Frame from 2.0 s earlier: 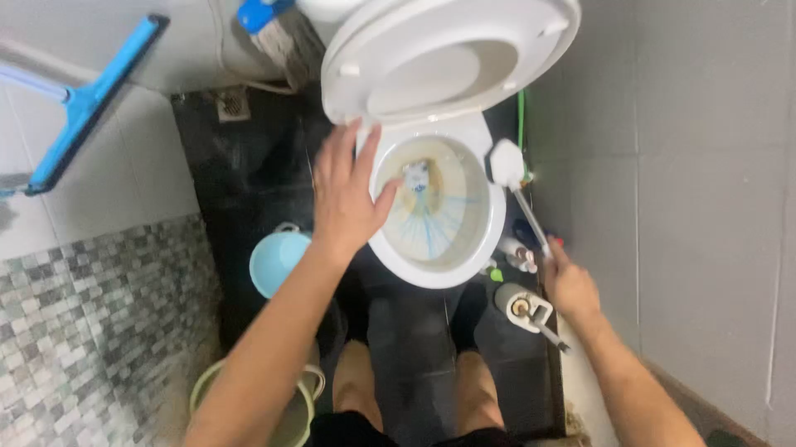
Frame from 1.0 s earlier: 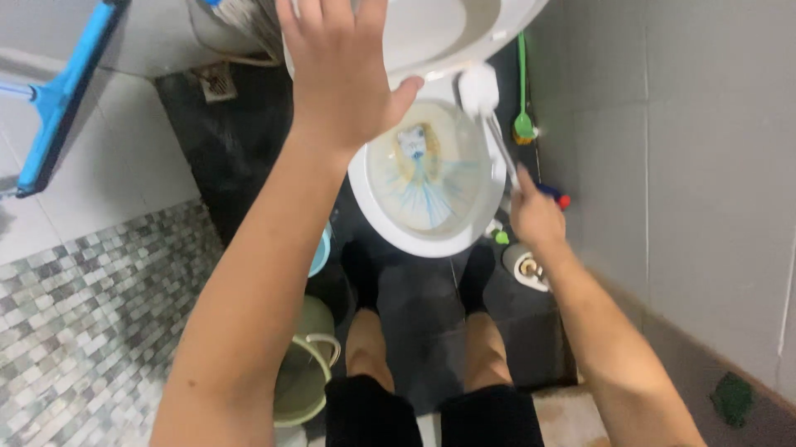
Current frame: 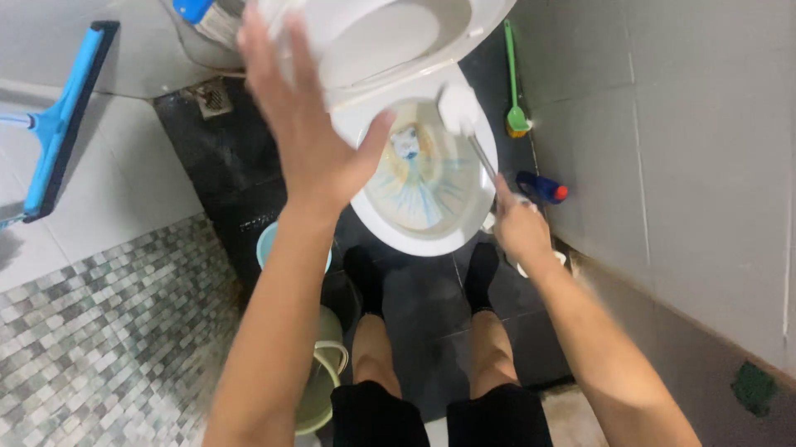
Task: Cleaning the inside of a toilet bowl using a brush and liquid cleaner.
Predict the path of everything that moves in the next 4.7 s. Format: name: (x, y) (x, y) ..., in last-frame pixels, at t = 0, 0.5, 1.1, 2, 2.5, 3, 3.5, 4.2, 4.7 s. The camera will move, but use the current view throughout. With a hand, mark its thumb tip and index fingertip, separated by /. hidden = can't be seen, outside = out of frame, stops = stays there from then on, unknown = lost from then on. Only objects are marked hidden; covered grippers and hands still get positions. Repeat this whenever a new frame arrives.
white toilet brush with dark bristles: (481, 158) (485, 204) (508, 207) (490, 204) (435, 252) (416, 244) (421, 243) (409, 230) (412, 233)
left hand: (384, 125)/(313, 34) (443, 260)/(407, 212) (497, 271)/(480, 232) (413, 269)/(390, 231) (397, 270)/(374, 236) (389, 263)/(365, 233) (390, 260)/(365, 229) (393, 258)/(367, 226) (396, 257)/(372, 224)
right hand: (503, 209)/(502, 177) (500, 257)/(500, 222) (514, 254)/(519, 225) (514, 249)/(511, 220) (456, 272)/(449, 256) (434, 262)/(427, 247) (439, 262)/(433, 246) (428, 248)/(421, 233) (432, 249)/(425, 234)

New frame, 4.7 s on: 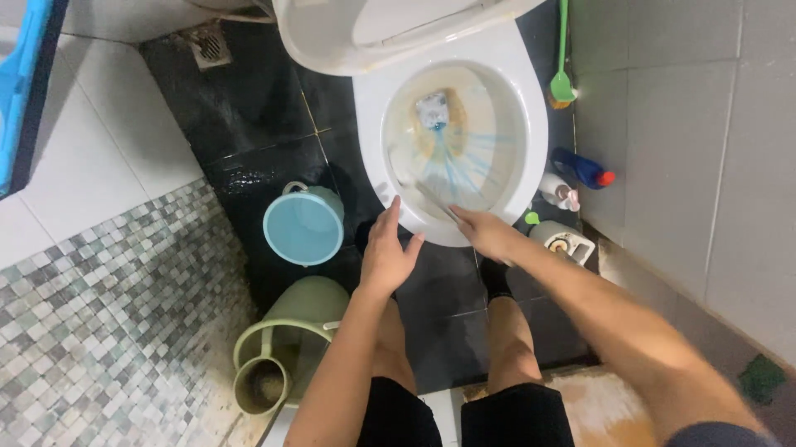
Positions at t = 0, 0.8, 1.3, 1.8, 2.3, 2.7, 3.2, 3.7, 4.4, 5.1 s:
white toilet brush with dark bristles: (438, 202) (460, 211) (461, 210) (464, 215) (473, 226) (461, 207) (474, 229) (489, 228) (456, 241) (431, 214)
left hand: (422, 235)/(394, 196) (420, 236)/(390, 197) (418, 242)/(389, 204) (424, 240)/(394, 200) (424, 247)/(396, 206) (424, 243)/(396, 202) (424, 242)/(395, 200) (426, 244)/(397, 203) (473, 245)/(470, 256) (430, 219)/(428, 217)
right hand: (461, 223)/(453, 204) (480, 232)/(473, 212) (484, 229)/(476, 209) (487, 229)/(477, 213) (498, 245)/(488, 227) (479, 228)/(472, 206) (500, 244)/(487, 224) (517, 241)/(499, 220) (455, 283)/(456, 274) (545, 344)/(552, 332)

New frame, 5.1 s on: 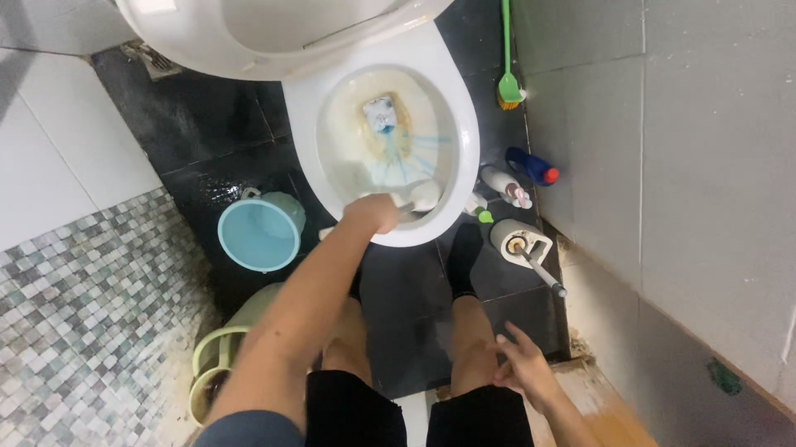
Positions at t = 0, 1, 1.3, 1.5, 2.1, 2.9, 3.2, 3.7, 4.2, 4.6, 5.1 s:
white toilet brush with dark bristles: (386, 211) (396, 228) (436, 198) (423, 224) (443, 216) (451, 124) (447, 136) (438, 123) (437, 167) (435, 170) (434, 98)
left hand: (383, 215)/(383, 214) (392, 237)/(395, 235) (431, 212)/(430, 208) (421, 234)/(421, 234) (449, 240)/(443, 227) (407, 252)/(393, 222) (403, 252)/(387, 220) (398, 247)/(381, 213) (394, 240)/(375, 206) stops
right hand: (498, 337)/(508, 326) (487, 214)/(504, 185) (491, 230)/(502, 203) (456, 255)/(451, 258) (458, 251)/(461, 236) (470, 140)/(489, 145) (472, 155)/(475, 144) (469, 169)/(466, 135) (459, 180)/(464, 164) (461, 177)/(455, 172) (468, 133)/(477, 132)

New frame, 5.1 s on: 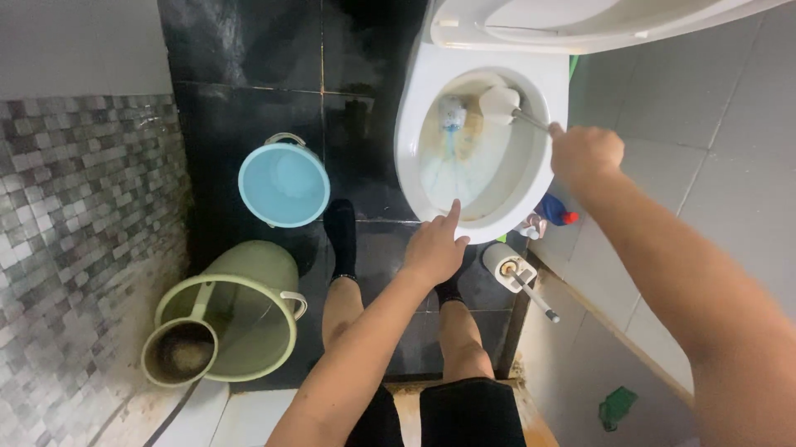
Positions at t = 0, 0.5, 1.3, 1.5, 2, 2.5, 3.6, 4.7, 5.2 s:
white toilet brush with dark bristles: (535, 123) (525, 176) (494, 216) (475, 220) (545, 126) (507, 222) (452, 206) (468, 161) (505, 221)
left hand: (466, 239)/(454, 199) (464, 235)/(450, 194) (462, 235)/(447, 194) (468, 234)/(454, 192) (460, 241)/(446, 201) (458, 236)/(444, 194) (460, 236)/(449, 195) (438, 227)/(437, 180) (437, 227)/(438, 181)
right hand: (557, 166)/(560, 167) (541, 200)/(541, 204) (530, 235)/(518, 225) (501, 233)/(490, 226) (575, 150)/(577, 145) (531, 246)/(525, 237) (466, 227)/(457, 227) (477, 179)/(467, 182) (526, 247)/(524, 240)

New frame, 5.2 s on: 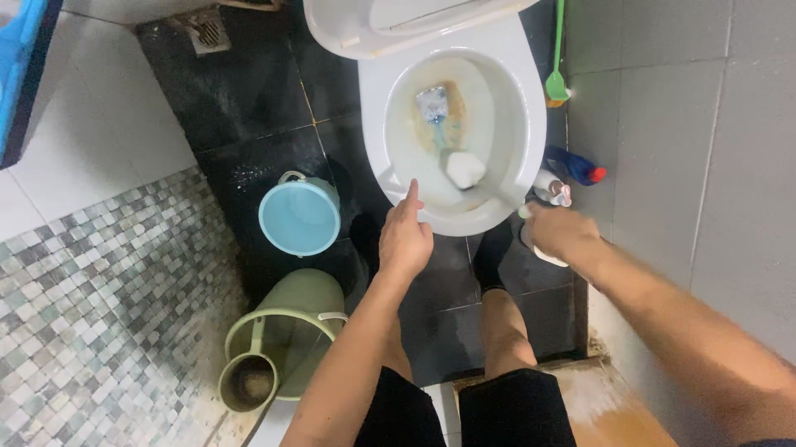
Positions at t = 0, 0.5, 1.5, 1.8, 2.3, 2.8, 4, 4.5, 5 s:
white toilet brush with dark bristles: (504, 199) (441, 148) (437, 206) (432, 135) (428, 135) (417, 157) (428, 170) (498, 103) (463, 210)
left hand: (422, 227)/(411, 181) (422, 223)/(410, 178) (424, 227)/(414, 184) (418, 221)/(406, 178) (405, 231)/(389, 188) (383, 237)/(363, 196) (416, 242)/(405, 197) stops
right hand: (531, 220)/(531, 212) (451, 173)/(443, 181) (455, 236)/(451, 224) (440, 151)/(424, 154) (433, 152)/(419, 158) (423, 171)/(417, 187) (437, 220)/(443, 217) (542, 133)/(543, 122) (479, 233)/(491, 248)

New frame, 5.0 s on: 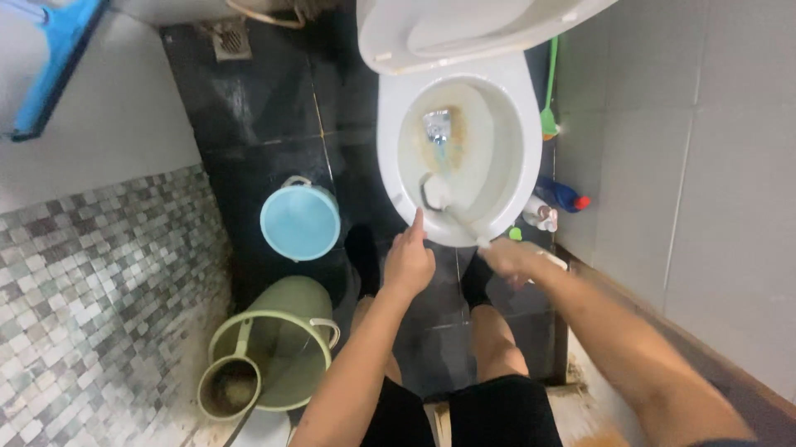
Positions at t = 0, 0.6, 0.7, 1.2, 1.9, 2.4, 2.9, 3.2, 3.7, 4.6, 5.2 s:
white toilet brush with dark bristles: (466, 225) (430, 191) (454, 223) (455, 214) (443, 213) (485, 251) (413, 306) (356, 364) (296, 407) (245, 417) (261, 410)
green water dipper: (230, 386) (230, 386) (230, 386) (230, 386) (230, 386) (230, 386) (230, 386) (230, 386) (230, 386) (230, 386) (222, 424)
water hose: (236, 431) (236, 431) (236, 431) (236, 431) (236, 431) (236, 431) (236, 431) (236, 431) (236, 431) outside outside
left hand: (424, 252)/(416, 209) (418, 260)/(407, 220) (418, 263)/(406, 221) (405, 256)/(392, 216) (414, 267)/(400, 227) (503, 275)/(511, 280) (445, 332)/(450, 339) (380, 399)/(380, 387) outside outside outside
right hand: (481, 248)/(491, 263) (440, 221)/(448, 243) (478, 259)/(480, 259) (470, 251)/(470, 268) (471, 259)/(483, 260) (507, 316)/(511, 317) (475, 313)/(469, 319) (375, 371)/(360, 377) (290, 410)/(294, 422) (243, 425)/(249, 440) (257, 415)/(248, 426)

